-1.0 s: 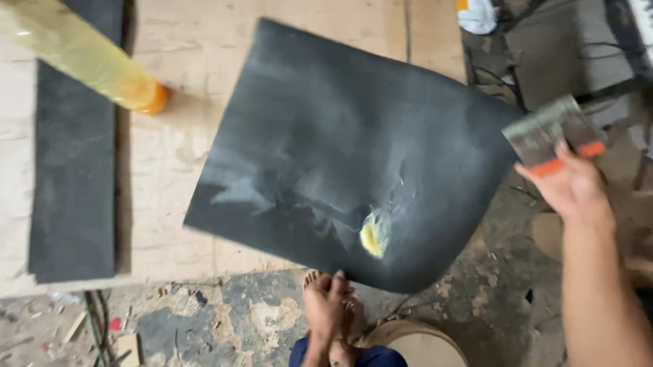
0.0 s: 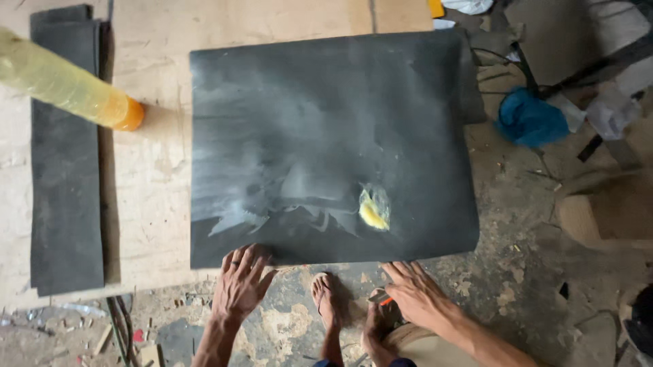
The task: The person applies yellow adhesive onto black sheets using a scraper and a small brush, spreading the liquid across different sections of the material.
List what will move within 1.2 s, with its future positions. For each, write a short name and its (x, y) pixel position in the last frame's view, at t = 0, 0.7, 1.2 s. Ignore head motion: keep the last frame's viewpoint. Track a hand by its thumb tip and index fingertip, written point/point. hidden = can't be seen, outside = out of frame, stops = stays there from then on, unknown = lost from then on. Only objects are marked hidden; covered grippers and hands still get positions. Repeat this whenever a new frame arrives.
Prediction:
large black sheet with yellow adhesive: (332, 153) (310, 148) (312, 154)
metal scraper with orange grip: (380, 298) (399, 310) (449, 352)
left hand: (275, 272)/(268, 253) (274, 271)/(271, 255) (313, 274)/(307, 257)
right hand: (403, 294)/(394, 294) (415, 312)/(412, 317) (455, 361)/(451, 364)

